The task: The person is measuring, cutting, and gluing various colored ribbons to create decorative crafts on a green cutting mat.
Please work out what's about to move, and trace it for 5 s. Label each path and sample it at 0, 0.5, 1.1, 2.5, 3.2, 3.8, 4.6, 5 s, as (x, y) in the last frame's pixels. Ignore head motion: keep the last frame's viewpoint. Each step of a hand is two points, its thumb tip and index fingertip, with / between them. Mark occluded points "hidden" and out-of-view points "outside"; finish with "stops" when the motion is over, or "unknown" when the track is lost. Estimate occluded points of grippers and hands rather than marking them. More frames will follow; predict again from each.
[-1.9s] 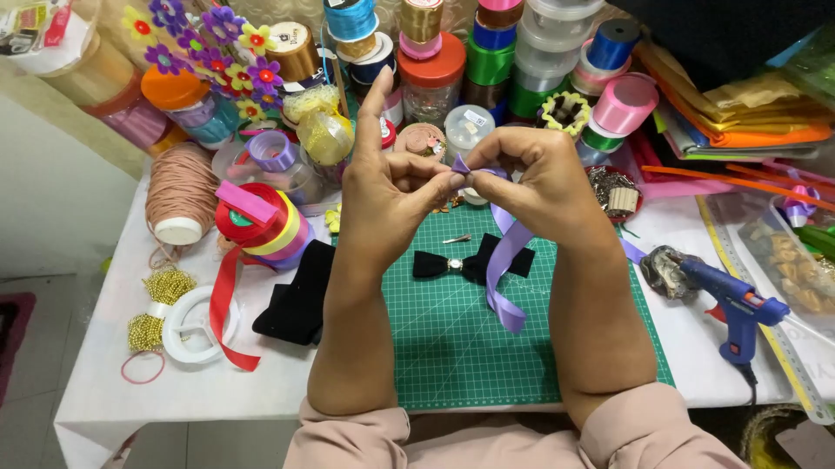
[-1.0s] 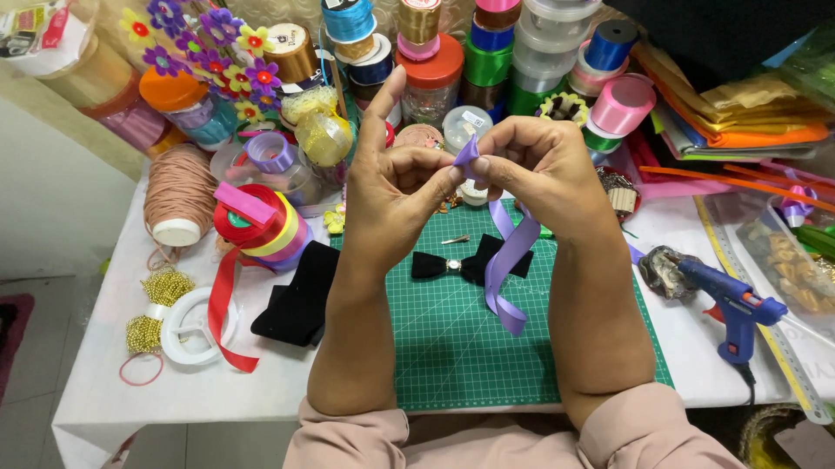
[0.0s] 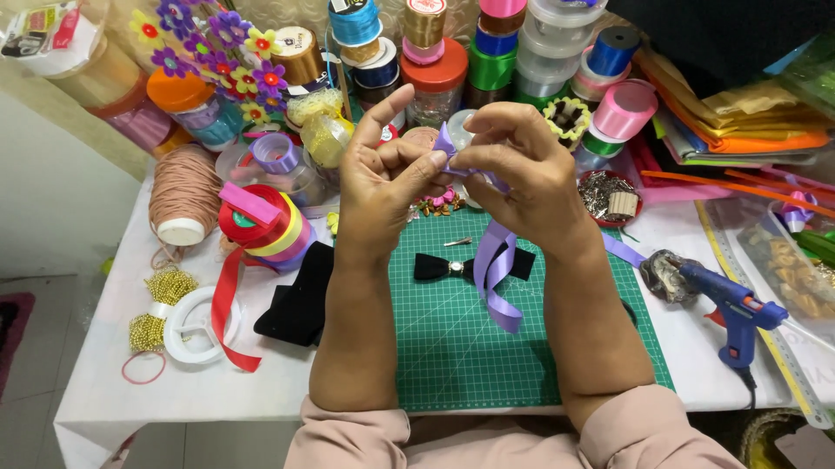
long lavender ribbon: (496, 248) (477, 228) (498, 167) (516, 261) stops
left hand: (443, 154)/(413, 90) (436, 149)/(404, 93) (397, 144)/(367, 86) (454, 154)/(453, 138) (452, 153)/(453, 141) (448, 145)/(453, 117) (454, 161)/(446, 99) (451, 159)/(449, 101)
right hand: (458, 167)/(456, 160) (475, 138)/(480, 145) (517, 177)/(501, 137) (466, 161)/(466, 148) (469, 162)/(468, 150) (467, 160)/(465, 154) (467, 151)/(471, 157) (468, 146)/(471, 147)

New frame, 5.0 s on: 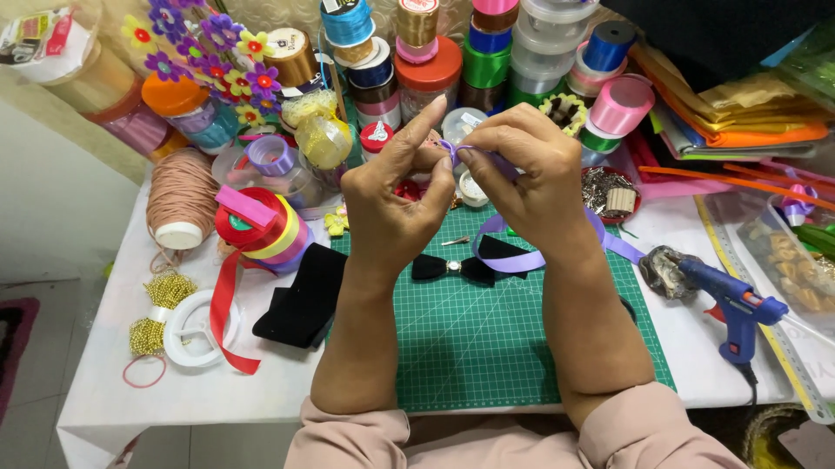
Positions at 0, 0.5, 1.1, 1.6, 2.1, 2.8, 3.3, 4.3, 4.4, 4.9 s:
left hand: (443, 160)/(439, 102) (474, 179)/(451, 112) (471, 167)/(457, 114) (474, 174)/(461, 123) (460, 168)/(465, 129) (487, 204)/(436, 115) (483, 184)/(464, 136) (497, 200)/(454, 138) (498, 200)/(455, 137) (500, 198)/(463, 136)
right hand: (459, 147)/(462, 148) (465, 151)/(470, 152) (474, 159)/(478, 152) (479, 169)/(486, 163) (473, 169)/(474, 149) (500, 172)/(503, 165) (496, 179)/(498, 174) (512, 180)/(514, 175) stops

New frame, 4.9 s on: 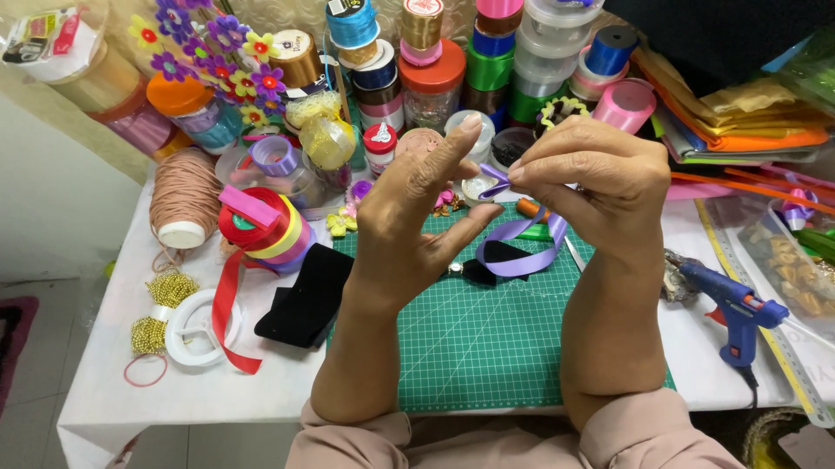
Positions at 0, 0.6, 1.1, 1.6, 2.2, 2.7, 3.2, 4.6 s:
long lavender ribbon: (519, 266) (520, 266) (520, 266) (521, 267) (519, 267) (519, 266) (518, 267) (518, 231)
left hand: (504, 198)/(469, 135) (500, 193)/(480, 137) (504, 192)/(483, 137) (506, 193)/(487, 138) (494, 183)/(479, 135) (494, 179)/(477, 129) (499, 184)/(450, 116) (470, 183)/(432, 99)
right hand: (511, 181)/(514, 177) (513, 182)/(512, 177) (507, 180)/(510, 178) (507, 181)/(510, 177) (495, 189)/(504, 172) (505, 170)/(510, 166) (508, 174)/(513, 168) (518, 155)/(501, 138)

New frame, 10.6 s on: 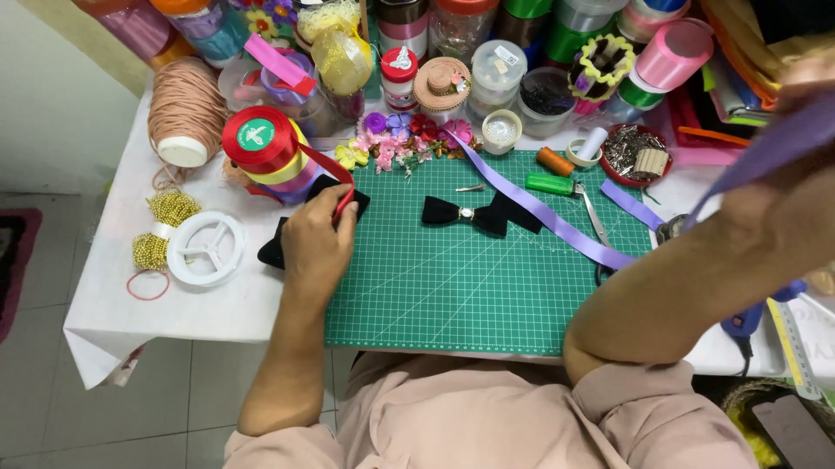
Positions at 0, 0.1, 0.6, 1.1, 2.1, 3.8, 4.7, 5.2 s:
long lavender ribbon: (561, 228) (560, 228) (497, 252) (515, 263) (491, 207) (544, 251) hidden hidden
red satin ribbon: (344, 195) (354, 215) (414, 206) (418, 162) (413, 177) (460, 180) hidden hidden
left hand: (351, 205)/(348, 188) (373, 207)/(366, 187) (462, 231)/(452, 199) (490, 160)/(452, 135) (479, 186)/(454, 160) (298, 143)/(261, 104) (293, 150)/(258, 91) (287, 145)/(263, 96)
right hand: outside/(827, 65) (717, 64)/(716, 54) (469, 183)/(463, 171) (516, 172)/(517, 161) (494, 159)/(500, 150) (650, 244)/(653, 241) unknown

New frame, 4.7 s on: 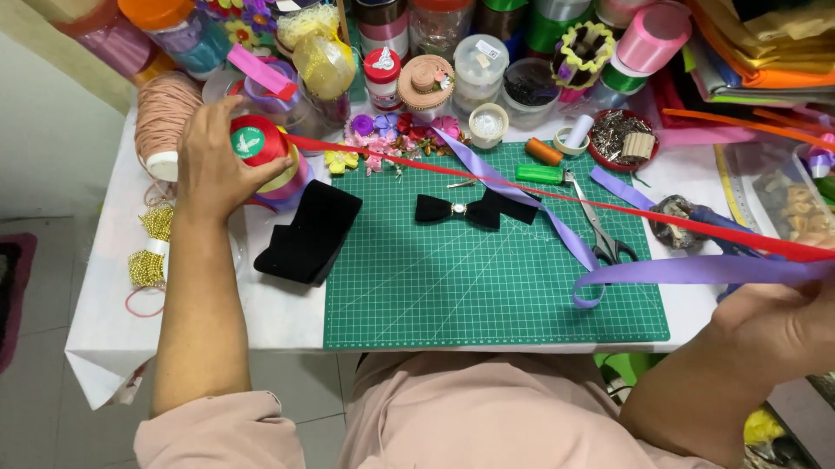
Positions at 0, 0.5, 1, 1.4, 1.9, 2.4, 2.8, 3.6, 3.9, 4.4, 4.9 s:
long lavender ribbon: hidden hidden (599, 254) (543, 192) (525, 157) (531, 172) (532, 176) (462, 103) (443, 109) (355, 68) (318, 32)
red satin ribbon: hidden hidden (479, 304) (477, 240) (490, 220) (406, 210) (402, 209) (467, 194) (462, 209) (375, 206) (359, 184)
red ribbon spool: (254, 143) (252, 140) (239, 131) stops
left hand: (286, 158)/(247, 102) (280, 154)/(253, 107) (375, 147)/(372, 81) (526, 120)/(527, 98) (515, 54)/(525, 55) (556, 79)/(564, 61) (555, 79)/(565, 63) (447, 48)/(482, 31) (400, 38)/(437, 16) outside outside

